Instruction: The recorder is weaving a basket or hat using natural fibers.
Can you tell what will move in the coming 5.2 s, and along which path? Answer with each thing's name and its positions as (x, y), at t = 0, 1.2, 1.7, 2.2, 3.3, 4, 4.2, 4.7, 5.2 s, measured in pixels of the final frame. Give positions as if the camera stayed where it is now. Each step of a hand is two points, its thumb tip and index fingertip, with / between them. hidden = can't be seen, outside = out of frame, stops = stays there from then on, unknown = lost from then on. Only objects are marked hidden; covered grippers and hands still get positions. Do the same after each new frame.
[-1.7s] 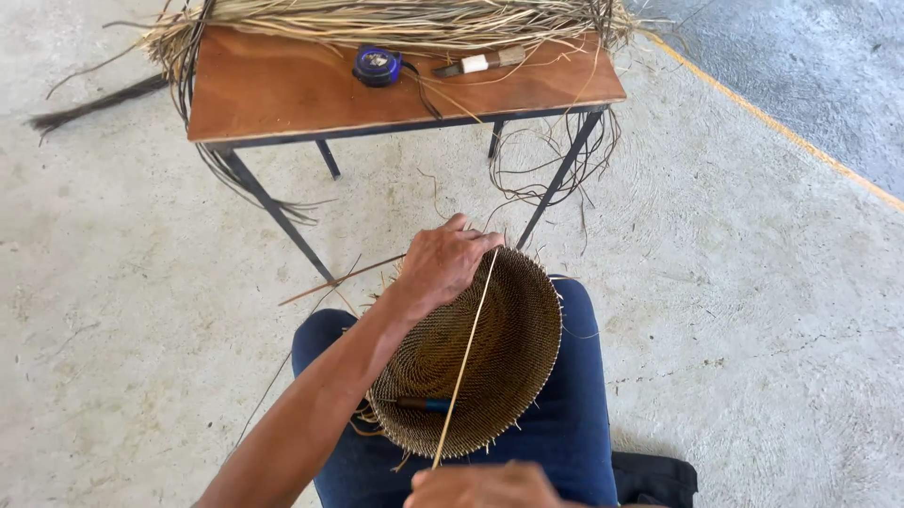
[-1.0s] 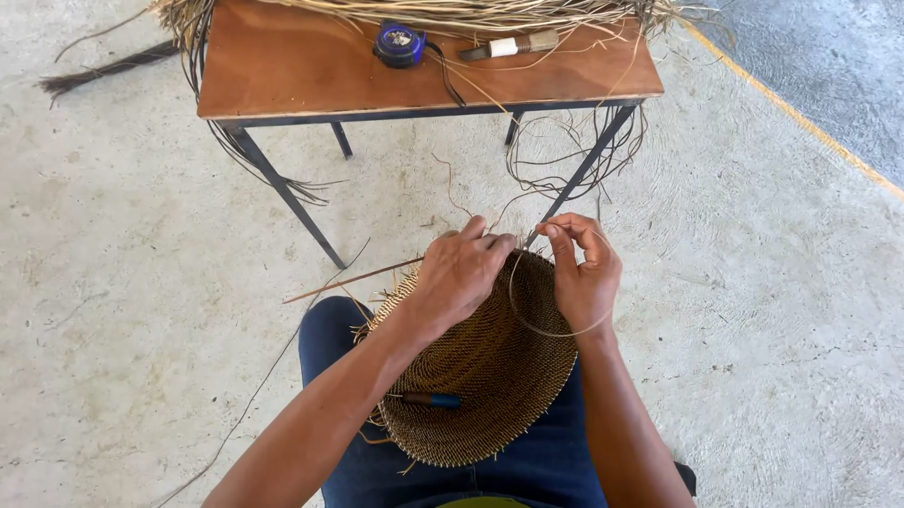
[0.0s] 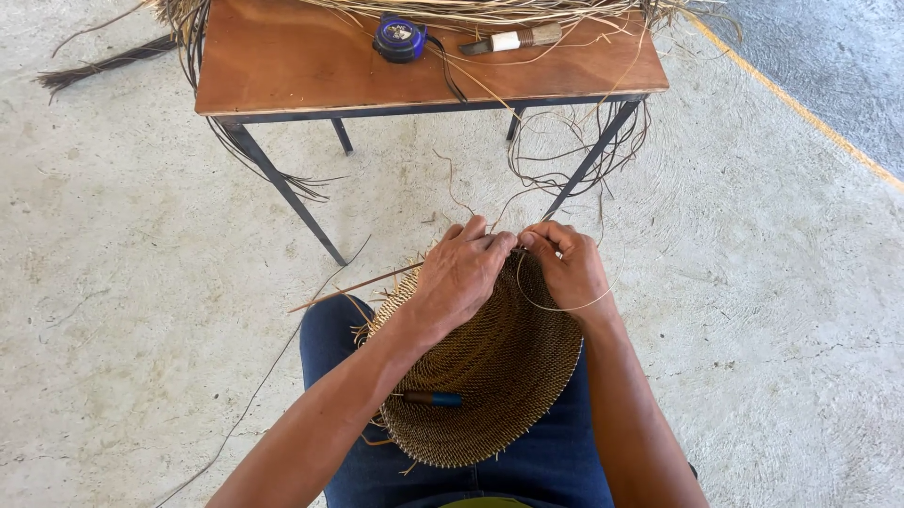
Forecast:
pale weaving fiber strand: (558, 309) (566, 285) (531, 235) (522, 237) (492, 307) (506, 314) (552, 308) stops
right hand: (526, 236)/(526, 236) (541, 264)/(546, 252) (534, 241)/(536, 235) (526, 249)/(535, 238) (459, 408)/(452, 411) (538, 231)/(538, 218) (533, 223)/(534, 218) stops

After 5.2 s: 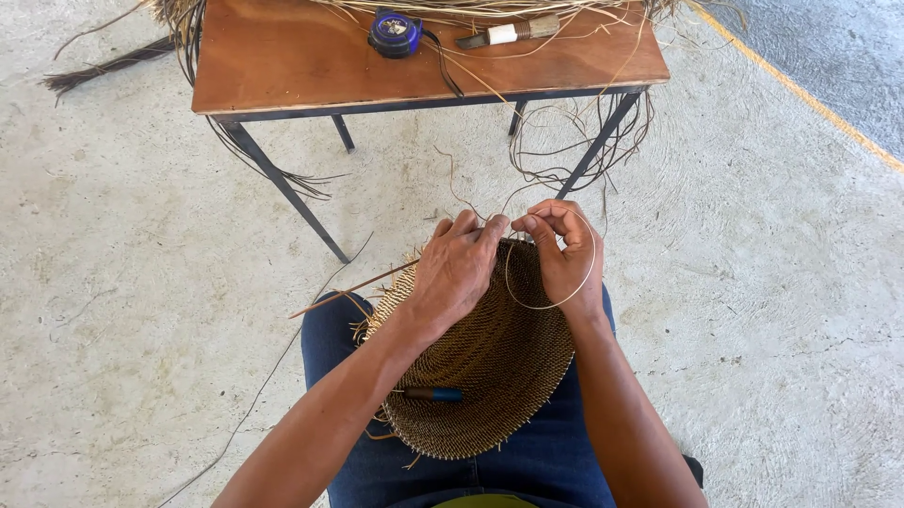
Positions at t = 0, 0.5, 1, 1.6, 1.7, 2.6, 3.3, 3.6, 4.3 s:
pale weaving fiber strand: (557, 305) (567, 278) (565, 269) (544, 287) (569, 303) (581, 290) (567, 251) (530, 229) (517, 221)
left hand: (496, 243)/(501, 216) (490, 246)/(503, 216) (494, 251)/(505, 218) (491, 258)/(507, 225) (493, 258)/(507, 229) (500, 261)/(499, 250) (495, 248)/(500, 242) (496, 251)/(509, 241) (492, 253)/(520, 229)
right hand: (530, 218)/(530, 216) (514, 228)/(513, 228) (512, 233)/(510, 235) (513, 246)/(514, 245) (518, 250)/(515, 247) (533, 262)/(537, 254) (523, 262)/(524, 252) (538, 229)/(537, 224) (513, 256)/(526, 243)

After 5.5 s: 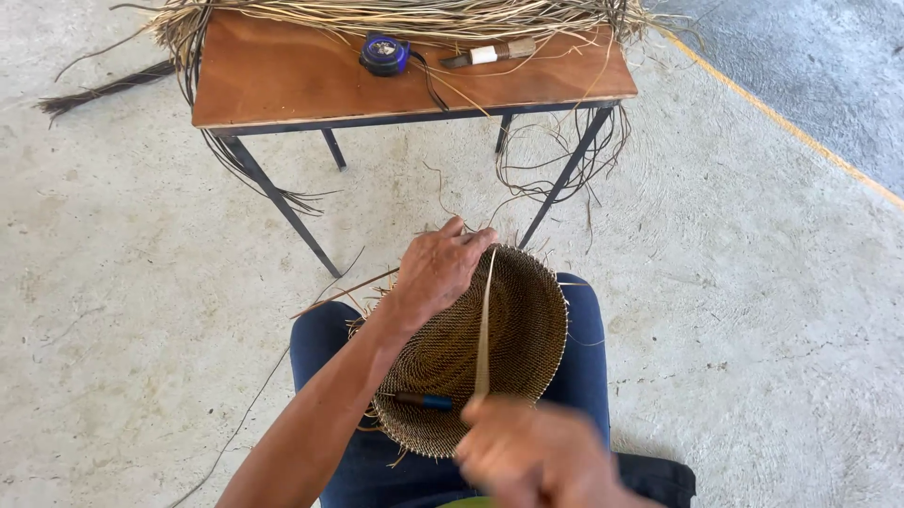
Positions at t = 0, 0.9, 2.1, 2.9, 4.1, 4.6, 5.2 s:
pale weaving fiber strand: (484, 325) (546, 301) (536, 256) (488, 257) (523, 280) (537, 287) (527, 258)
right hand: (486, 439)/(485, 429) (513, 226)/(513, 221) (494, 278)/(497, 268) (481, 279)/(494, 260) (508, 221)/(511, 210) (505, 223)/(508, 219) (499, 255)/(495, 231)

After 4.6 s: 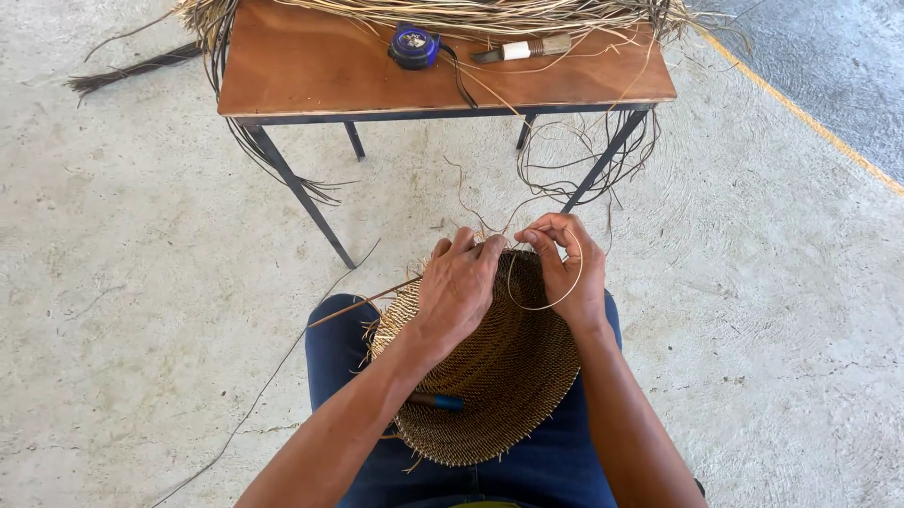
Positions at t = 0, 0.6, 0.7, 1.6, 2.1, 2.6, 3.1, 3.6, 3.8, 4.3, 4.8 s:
round woven basket: (480, 357) (480, 358) (481, 360) (445, 344) (434, 336) (442, 341) (449, 348) (468, 368) (473, 383) stops
pale weaving fiber strand: (559, 301) (551, 269) (548, 266) (530, 280) (506, 259) (545, 274) (567, 286) (599, 351) (581, 331) (594, 339) (588, 337)
left hand: (487, 265)/(497, 242) (485, 260)/(496, 237) (485, 260)/(497, 238) (488, 263)/(490, 245) (470, 246)/(468, 234) (485, 255)/(478, 240) (492, 261)/(486, 245) (500, 288)/(501, 273) (501, 296)/(490, 272) (496, 307)/(469, 298) (506, 327)/(481, 323)
right hand: (529, 232)/(533, 227) (521, 265)/(518, 239) (533, 276)/(531, 241) (598, 294)/(583, 288) (581, 324)/(581, 332) (551, 333)/(571, 359) (548, 333)/(577, 360) (556, 298)/(573, 291) (546, 297)/(562, 294) (544, 310)/(563, 309) (538, 306)/(570, 309)

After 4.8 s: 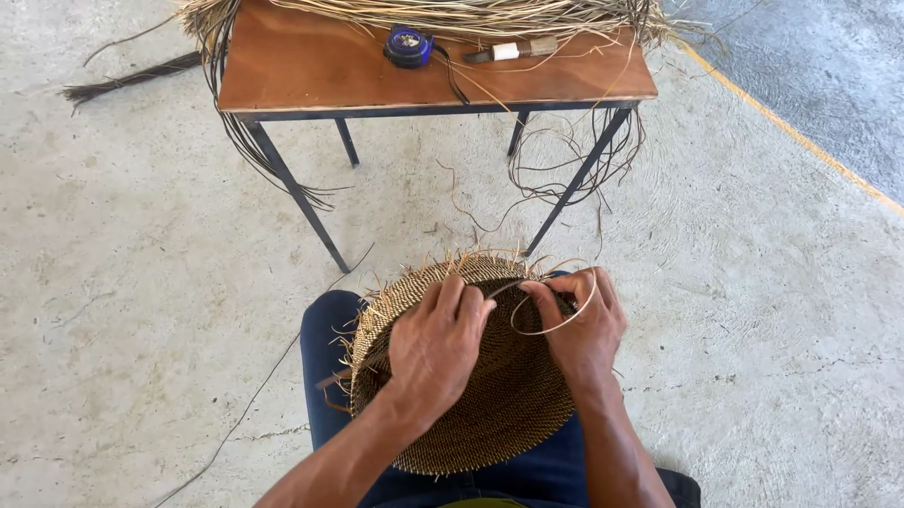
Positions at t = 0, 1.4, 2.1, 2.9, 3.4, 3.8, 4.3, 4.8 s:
pale weaving fiber strand: (572, 319) (566, 298) (560, 295) (568, 236) (542, 218) (532, 233) (497, 296) (497, 340)
left hand: (494, 308)/(470, 305) (492, 276)/(510, 260) (501, 267)/(511, 259) (505, 277)/(528, 255) (498, 260)/(527, 257) (496, 261)/(519, 246) (502, 262)/(522, 248) (496, 260)/(507, 248)
right hand: (525, 290)/(555, 293) (537, 289)/(547, 273) (522, 291)/(538, 269) (540, 250)/(541, 246) (549, 259)/(549, 252) (514, 273)/(517, 258) (471, 357)/(464, 356) (497, 448)/(503, 437)

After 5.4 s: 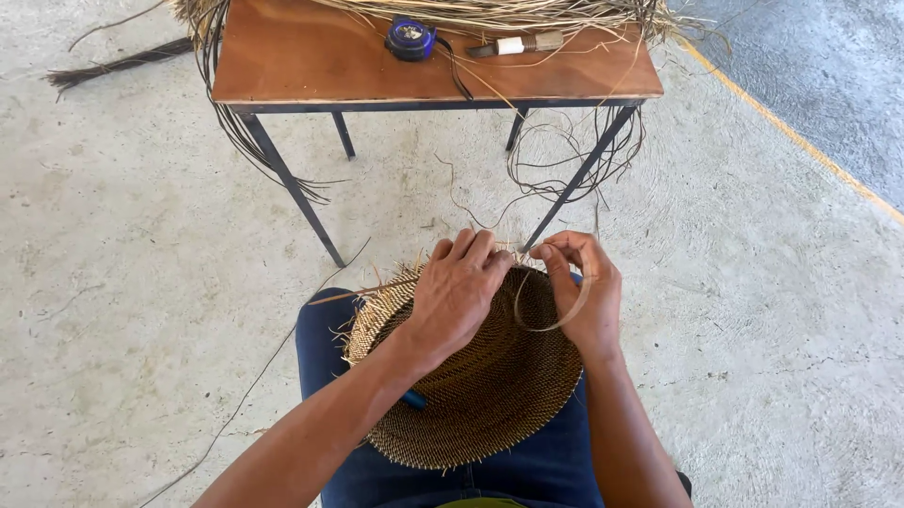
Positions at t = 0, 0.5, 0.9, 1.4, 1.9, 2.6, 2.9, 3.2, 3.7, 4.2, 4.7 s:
pale weaving fiber strand: (559, 323) (560, 329) (556, 294) (567, 261) (524, 234) (502, 279) (490, 329) (510, 322) (546, 301) (554, 309) (549, 294)
left hand: (494, 272)/(504, 258) (494, 277)/(503, 261) (497, 272)/(510, 257) (492, 269)/(510, 249) (490, 267)/(522, 252) (492, 269)/(516, 244) (489, 258)/(517, 243) (487, 257)/(507, 244) (491, 278)/(507, 262) (489, 274)/(500, 259) (495, 277)/(503, 255)
right hand: (544, 247)/(546, 243) (536, 261)/(538, 254) (532, 257)/(529, 258) (534, 268)/(533, 263) (532, 234)/(538, 231) (500, 310)/(491, 302) (440, 447)/(438, 454) (507, 412)/(517, 404) (536, 247)/(536, 239) (536, 250)/(536, 246) (525, 255)/(523, 260)

